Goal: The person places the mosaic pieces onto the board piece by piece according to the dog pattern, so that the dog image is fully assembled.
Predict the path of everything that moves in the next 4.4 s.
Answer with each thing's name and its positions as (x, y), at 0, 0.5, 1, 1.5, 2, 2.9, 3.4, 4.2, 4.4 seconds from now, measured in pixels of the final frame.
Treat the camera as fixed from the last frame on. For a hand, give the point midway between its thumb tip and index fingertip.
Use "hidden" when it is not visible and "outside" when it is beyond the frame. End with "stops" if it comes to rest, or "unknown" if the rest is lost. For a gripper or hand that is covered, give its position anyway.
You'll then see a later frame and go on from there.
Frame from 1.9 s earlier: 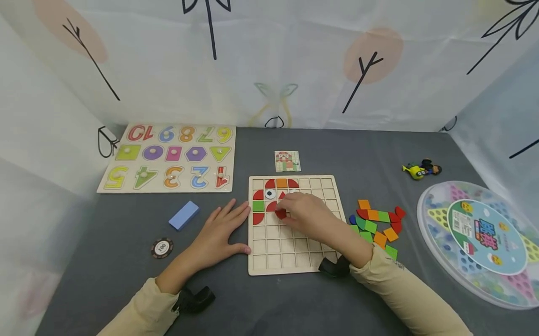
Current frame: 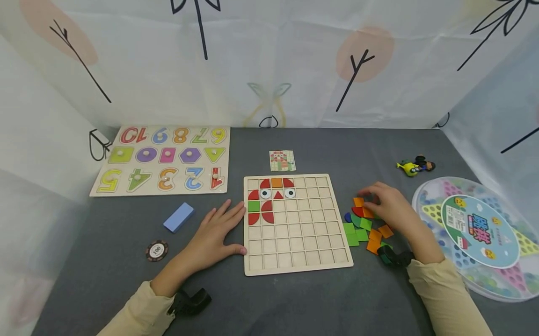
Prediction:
red quarter-circle tile: (357, 211) (357, 211) (357, 210) (346, 198) (346, 197) (334, 194) (291, 202) stops
right hand: (356, 202) (354, 206) (353, 212) (342, 200) (337, 199) (324, 198) (284, 205) (325, 193) (356, 193)

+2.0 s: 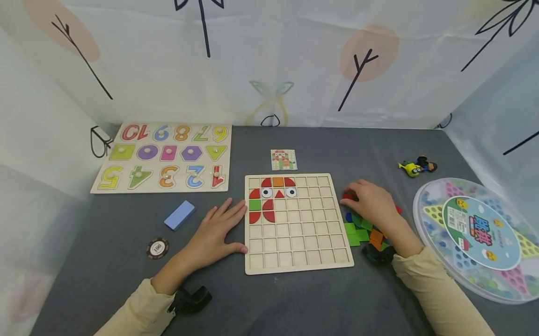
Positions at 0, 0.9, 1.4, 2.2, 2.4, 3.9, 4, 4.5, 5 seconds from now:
red quarter-circle tile: (347, 197) (335, 194) (292, 202) stops
red quarter-circle tile: (398, 210) (398, 210) (398, 210) (398, 210) hidden (395, 205) (394, 204) (387, 203) (380, 199)
right hand: (339, 199) (325, 197) (285, 204) (326, 192) (358, 193) (388, 209) (388, 209) (382, 205) (372, 201)

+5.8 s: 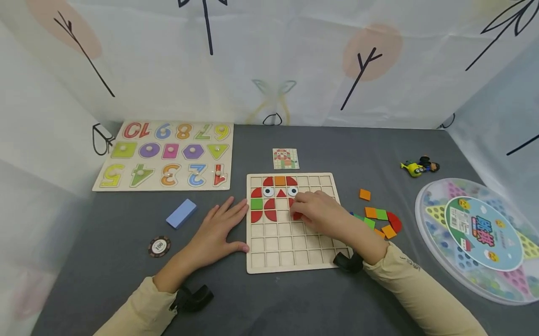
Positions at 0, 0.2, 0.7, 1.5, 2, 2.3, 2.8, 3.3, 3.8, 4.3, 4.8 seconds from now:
orange square tile: (365, 195) (365, 195) (365, 195) (363, 194) (323, 202) (297, 213) (291, 215) (284, 215) stops
right hand: (292, 217) (290, 218) (300, 212) (356, 194) (315, 205) (290, 217) (282, 219) (277, 218) (275, 219) (297, 211) (364, 214)

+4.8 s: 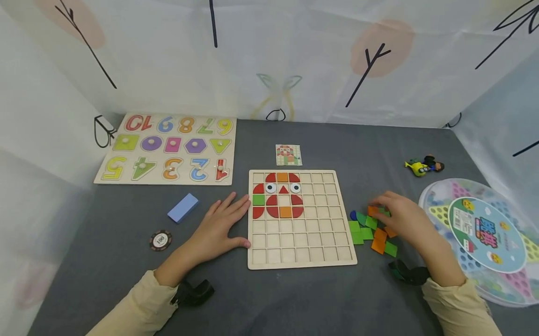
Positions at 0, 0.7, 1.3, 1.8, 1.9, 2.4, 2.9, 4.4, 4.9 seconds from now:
green square tile: (371, 222) (371, 222) (321, 210) (294, 207) (293, 208) (285, 224) stops
green square tile: (354, 227) (354, 227) (354, 227) (354, 227) (354, 227) (354, 227) (354, 227) (355, 223) (292, 237)
right hand: (366, 213) (363, 223) (314, 214) (286, 211) (286, 212) (279, 228) (279, 232) (349, 227) (288, 241)

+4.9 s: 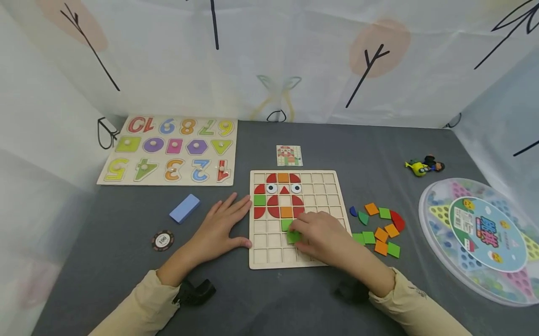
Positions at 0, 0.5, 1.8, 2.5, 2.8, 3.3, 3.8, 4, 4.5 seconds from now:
green square tile: (359, 238) (359, 238) (348, 234) (291, 253) stops
orange square tile: (371, 209) (371, 209) (371, 209) (371, 209) (371, 209) (371, 208) (371, 208) (365, 205) (306, 223)
right hand: (289, 240) (291, 243) (343, 238) (287, 257) (286, 258) (344, 211) (367, 208) (358, 206) (299, 226)

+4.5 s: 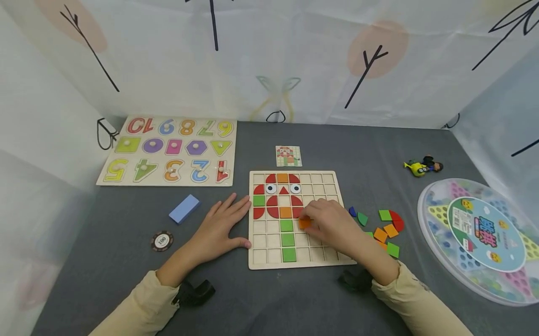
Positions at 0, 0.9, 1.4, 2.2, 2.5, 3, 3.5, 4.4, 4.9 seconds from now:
orange square tile: (381, 235) (380, 234) (380, 233) (350, 222) (313, 233) (301, 240) stops
orange square tile: (391, 231) (391, 231) (391, 231) (391, 231) (391, 231) (391, 231) (391, 232) (392, 234) (348, 224)
right hand: (298, 226) (339, 222) (373, 234) (342, 225) (305, 236) (293, 242) (346, 226) (385, 237) (341, 226)

